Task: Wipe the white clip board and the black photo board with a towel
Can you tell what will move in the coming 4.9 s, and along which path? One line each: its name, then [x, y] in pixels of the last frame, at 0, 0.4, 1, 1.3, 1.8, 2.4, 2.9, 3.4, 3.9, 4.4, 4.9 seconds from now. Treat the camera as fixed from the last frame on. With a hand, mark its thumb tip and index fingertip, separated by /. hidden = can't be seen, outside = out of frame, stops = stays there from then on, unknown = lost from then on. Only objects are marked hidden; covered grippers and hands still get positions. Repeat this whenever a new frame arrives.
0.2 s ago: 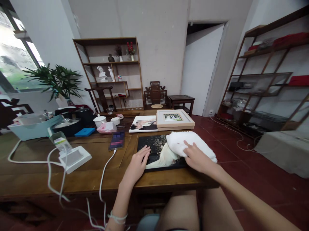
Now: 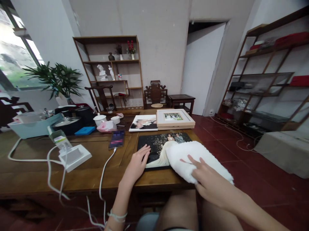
white towel: [198, 162] [188, 138] [177, 158] [193, 148] [164, 150] [191, 140] [167, 149] [165, 156] [234, 126] [221, 130] [205, 143]
black photo board with white back: [170, 150] [170, 150] [170, 150] [170, 150] [170, 150] [170, 150] [170, 150] [168, 157] [190, 122] [175, 141] [171, 152]
left hand: [149, 153]/[153, 149] [149, 153]/[153, 150] [149, 153]/[154, 150] [149, 153]/[153, 150] [144, 149]/[146, 140] [148, 153]/[152, 150] [142, 149]/[143, 140] [121, 146]/[123, 136] [148, 150]/[141, 142] [144, 150]/[144, 146] [144, 152]/[144, 149]
right hand: [201, 181]/[192, 183] [190, 147]/[186, 150] [182, 182]/[172, 181] [196, 161]/[191, 164] [166, 169]/[157, 168] [185, 147]/[182, 148] [167, 168]/[161, 167] [158, 176]/[158, 177] [208, 118]/[212, 114] [221, 128]/[222, 126] [206, 155]/[203, 162]

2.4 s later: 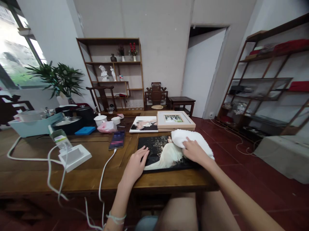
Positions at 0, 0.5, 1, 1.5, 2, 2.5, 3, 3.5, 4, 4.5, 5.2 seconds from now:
white towel: [191, 142] [167, 151] [165, 157] [235, 129] [222, 133] [206, 146] [193, 150] [192, 150] [194, 155] [185, 142] [195, 154]
black photo board with white back: [171, 153] [171, 152] [168, 159] [192, 124] [175, 143] [172, 154] [169, 155] stops
left hand: [148, 154]/[152, 151] [143, 150]/[144, 142] [123, 146]/[124, 137] [149, 151]/[142, 144] [145, 152]/[145, 147] [145, 154]/[144, 151] [145, 156]/[139, 152] [145, 158]/[143, 149] [148, 159]/[148, 150] stops
right hand: [186, 149]/[182, 150] [167, 170]/[161, 169] [158, 178]/[158, 179] [209, 121]/[213, 118] [222, 131]/[223, 129] [207, 158]/[204, 165] [194, 165]/[188, 169] [188, 161]/[184, 162] [193, 171]/[187, 175] [179, 152]/[179, 152] [188, 164]/[188, 166]

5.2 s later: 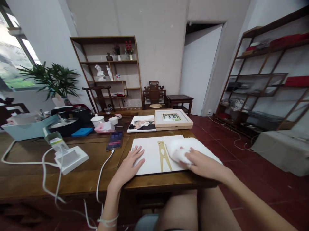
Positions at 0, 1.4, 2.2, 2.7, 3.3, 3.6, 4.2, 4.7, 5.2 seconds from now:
white towel: [192, 152] [182, 164] [173, 163] [162, 138] [163, 149] [154, 146] [158, 141] [171, 136] [195, 164]
left hand: [144, 160]/[145, 150] [140, 154]/[141, 148] [140, 155]/[142, 148] [140, 154]/[142, 148] [140, 154]/[142, 148] [136, 150]/[136, 140] [142, 154]/[146, 149] [143, 156]/[145, 151] [143, 156]/[143, 149]
right hand: [186, 162]/[185, 164] [182, 182]/[178, 185] [163, 182]/[160, 180] [153, 149]/[150, 147] [157, 160]/[157, 159] [148, 163]/[145, 160] [148, 148]/[150, 149] [163, 138]/[165, 141] [194, 184]/[194, 189]

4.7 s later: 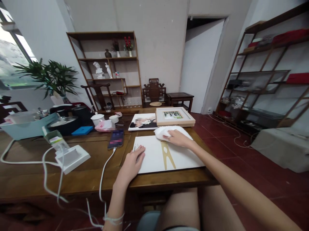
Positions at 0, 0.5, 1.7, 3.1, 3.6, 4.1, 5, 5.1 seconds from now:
white towel: [173, 134] [199, 162] [185, 140] [196, 154] [178, 137] [180, 155] [166, 142] [163, 136]
right hand: [165, 136]/[167, 139] [198, 182]/[198, 187] [185, 155]/[178, 154] [193, 169]/[187, 171] [172, 146]/[167, 146] [170, 171]/[165, 166] [156, 154]/[152, 151] [153, 148]/[150, 145]

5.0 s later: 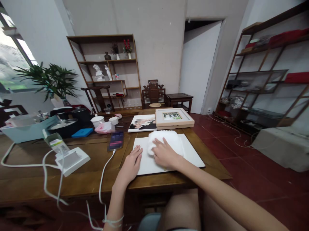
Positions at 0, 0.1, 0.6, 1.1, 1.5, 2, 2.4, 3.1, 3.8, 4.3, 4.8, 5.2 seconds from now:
white towel: [166, 143] [162, 138] [167, 163] [157, 155] [161, 145] [151, 138] [185, 140] [183, 139] [185, 137] [201, 167] [185, 137] [196, 159]
left hand: [142, 155]/[144, 149] [142, 155]/[144, 149] [142, 155]/[145, 150] [139, 151]/[142, 142] [143, 154]/[145, 147] [143, 155]/[146, 150] stops
right hand: [155, 156]/[152, 152] [152, 149]/[150, 146] [159, 187]/[155, 181] [149, 176]/[144, 173] [167, 149]/[166, 153] [147, 143]/[145, 143] [182, 150]/[180, 152] [178, 148]/[177, 149] [182, 145]/[181, 149] [201, 185]/[194, 190] [181, 145]/[179, 148] [195, 175]/[188, 177]

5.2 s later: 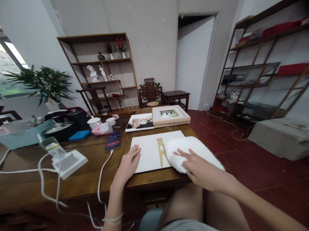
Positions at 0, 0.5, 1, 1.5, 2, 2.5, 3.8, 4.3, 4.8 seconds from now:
white towel: [192, 154] [184, 138] [185, 141] [193, 155] [178, 134] [190, 149] [159, 145] [159, 138] [158, 155]
right hand: [192, 169]/[185, 172] [182, 148]/[178, 149] [184, 153]/[183, 157] [195, 167]/[191, 172] [174, 142]/[172, 144] [188, 157]/[189, 162] [155, 160]/[151, 159] [152, 148]/[149, 148] [156, 168]/[157, 170]

